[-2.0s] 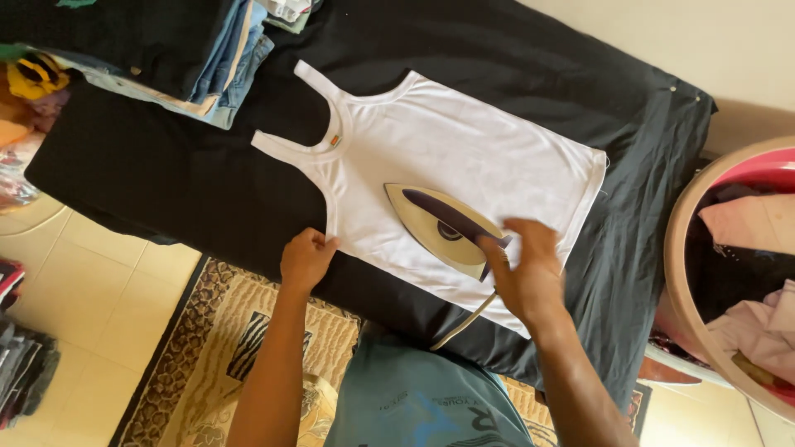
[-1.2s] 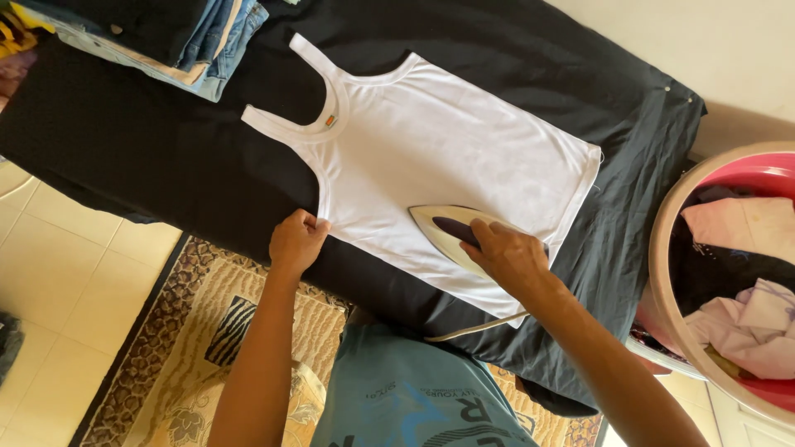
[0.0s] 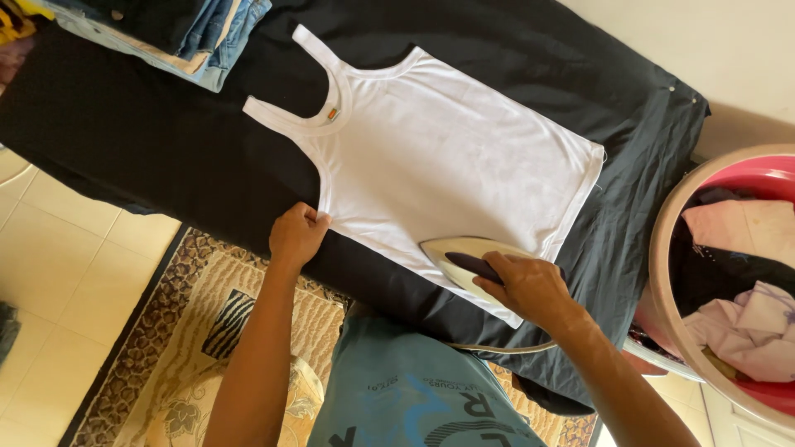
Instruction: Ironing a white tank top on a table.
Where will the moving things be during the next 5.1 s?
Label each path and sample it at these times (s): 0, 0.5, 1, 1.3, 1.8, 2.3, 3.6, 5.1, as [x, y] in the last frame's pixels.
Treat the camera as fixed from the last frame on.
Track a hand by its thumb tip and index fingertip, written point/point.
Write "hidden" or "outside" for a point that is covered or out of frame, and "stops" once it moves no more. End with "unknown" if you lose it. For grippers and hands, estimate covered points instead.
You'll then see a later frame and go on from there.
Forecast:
white and purple iron: [487, 268] [464, 272] [434, 270] [429, 264] [410, 238] [400, 243] [442, 269] [563, 307]
white tank top: [442, 175] [439, 178] [430, 177] [429, 177] [428, 175] [423, 176] [429, 176] [451, 175]
right hand: [480, 283]/[490, 265] [452, 287]/[463, 269] [418, 281]/[430, 264] [412, 270]/[426, 255] [386, 249]/[401, 235] [375, 255]/[391, 243] [428, 276]/[440, 261] [571, 293]/[591, 308]

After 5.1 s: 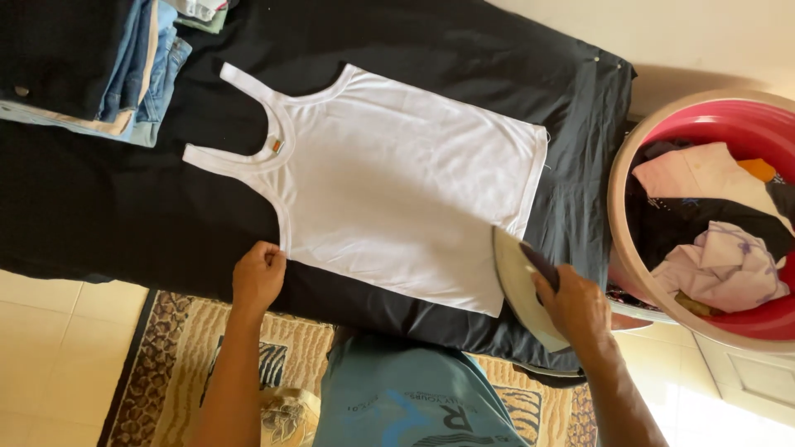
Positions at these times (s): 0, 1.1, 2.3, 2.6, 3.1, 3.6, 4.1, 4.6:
white and purple iron: [534, 288] [615, 320] [624, 320] [624, 320] [624, 320] [619, 289] [427, 218] [422, 214]
white tank top: [395, 186] [403, 191] [399, 168] [404, 162] stops
left hand: [279, 256]/[277, 257] [281, 253]/[278, 252] [316, 163]/[306, 166] [306, 143]/[289, 138] [267, 188]/[254, 164] [351, 184]/[345, 141] [355, 196]/[346, 153] [357, 196]/[351, 153]
right hand: [536, 278]/[557, 288] [597, 339]/[599, 339] [532, 233]/[533, 227] [514, 202]/[531, 184] [552, 336]/[573, 345] [610, 305]/[613, 309] [426, 195]/[437, 217] [422, 195]/[435, 215]

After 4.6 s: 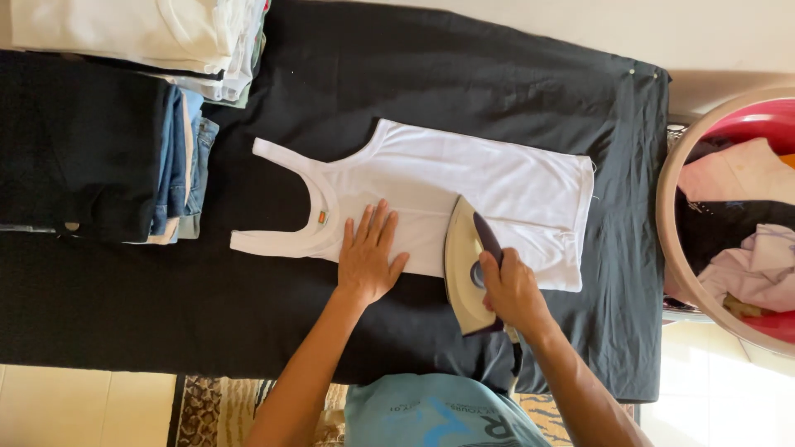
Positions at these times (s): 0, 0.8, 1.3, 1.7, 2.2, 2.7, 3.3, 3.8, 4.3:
white and purple iron: [476, 269] [435, 256] [424, 259] [418, 257] [419, 254] [529, 269] [532, 267] [608, 277] [521, 252]
left hand: [406, 256]/[393, 214] [376, 231]/[363, 201] [379, 219]/[371, 209] [372, 210]/[366, 207] [369, 221]/[367, 199] [413, 243]/[399, 207] stops
right hand: [478, 259]/[492, 274] [434, 241]/[446, 254] [421, 243]/[438, 252] [411, 244]/[426, 253] [418, 246]/[434, 249] [545, 254]/[556, 265] [514, 253]/[524, 262] [604, 263]/[611, 273] [492, 249]/[503, 253]

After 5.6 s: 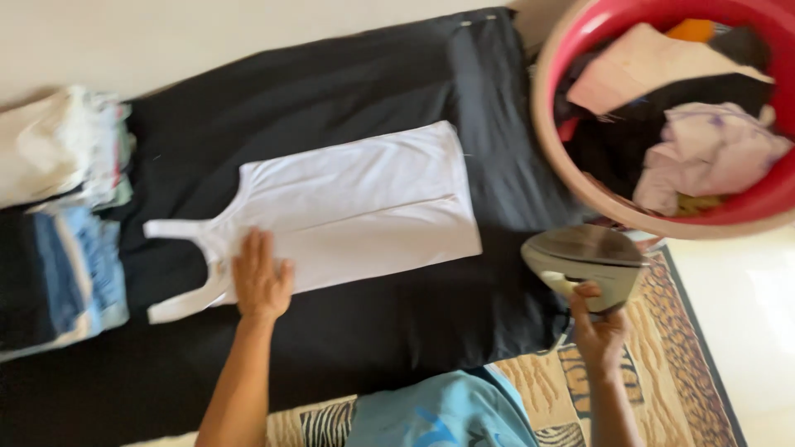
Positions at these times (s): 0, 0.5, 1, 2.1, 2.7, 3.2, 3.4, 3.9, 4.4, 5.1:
white and purple iron: [586, 263] [604, 260] [604, 260] [604, 260] [596, 255] [378, 226] [386, 233] [345, 232] [325, 241] [285, 248]
white tank top: [333, 223] [333, 223] [331, 219] [321, 240] [328, 244] stops
left hand: [289, 262]/[267, 234] [280, 249]/[251, 226] [253, 170]/[250, 155] [257, 261]/[253, 254] [305, 250]/[278, 223] [304, 252]/[274, 225] [302, 254]/[271, 226] [295, 250]/[268, 223] [282, 245]/[257, 219] [257, 245]/[232, 222]
right hand: [575, 300]/[584, 299] [550, 328]/[588, 336] [426, 140]/[416, 118] [450, 233]/[447, 220] [581, 278]/[609, 273] [375, 216]/[395, 221] [385, 225]/[406, 225] [337, 237]/[357, 246] [315, 238]/[340, 243] [270, 244]/[297, 243]

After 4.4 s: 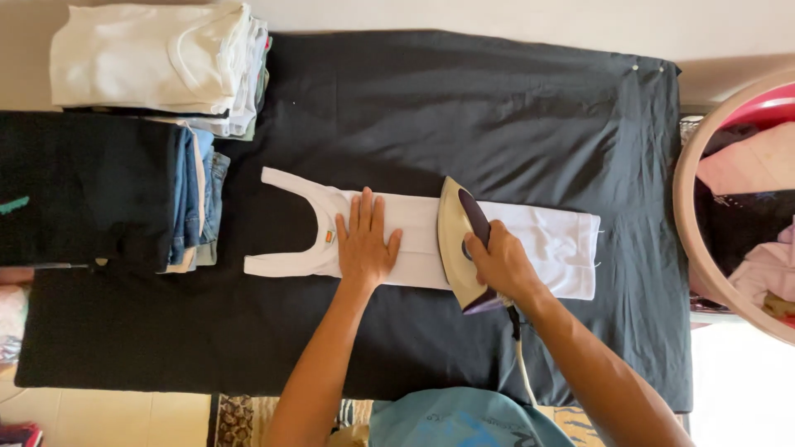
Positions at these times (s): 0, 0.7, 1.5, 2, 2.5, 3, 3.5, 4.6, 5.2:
white and purple iron: [468, 246] [421, 241] [405, 237] [389, 229] [383, 227] [423, 223] [487, 233] [578, 255] [648, 259]
left hand: [398, 233]/[379, 200] [374, 226]/[354, 196] [331, 189]/[328, 185] [321, 188]/[323, 175] [276, 185]/[267, 181] [354, 204]/[335, 170] [396, 226]/[374, 195] stops
right hand: [465, 241]/[480, 252] [413, 233]/[431, 238] [400, 231]/[420, 232] [384, 224]/[401, 218] [379, 221]/[394, 215] [417, 215]/[439, 217] [484, 225]/[501, 237] [585, 247]/[596, 262] [654, 257]/[659, 281]

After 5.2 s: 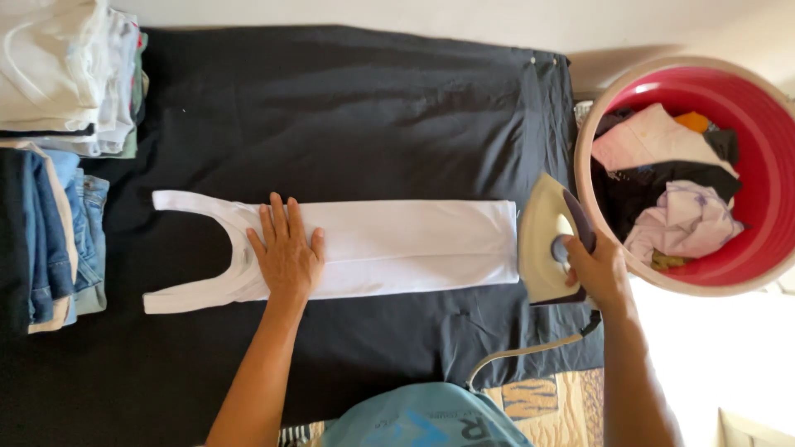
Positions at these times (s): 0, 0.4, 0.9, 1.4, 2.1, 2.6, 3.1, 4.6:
white and purple iron: [553, 242] [523, 253] [495, 228] [316, 225] [220, 199] [196, 255] [305, 283] [593, 300]
left hand: [317, 232]/[290, 202] [315, 232]/[287, 201] [313, 232]/[286, 201] [231, 292]/[183, 279] [205, 326]/[149, 324] [200, 324]/[145, 320] [200, 323]/[142, 321] [216, 266]/[225, 269]
right hand: [558, 240]/[563, 261] [529, 253]/[544, 261] [501, 228]/[516, 216] [330, 238]/[341, 214] [219, 192]/[228, 172] [223, 256]/[226, 234] [320, 293]/[332, 279] [567, 351]/[587, 341]

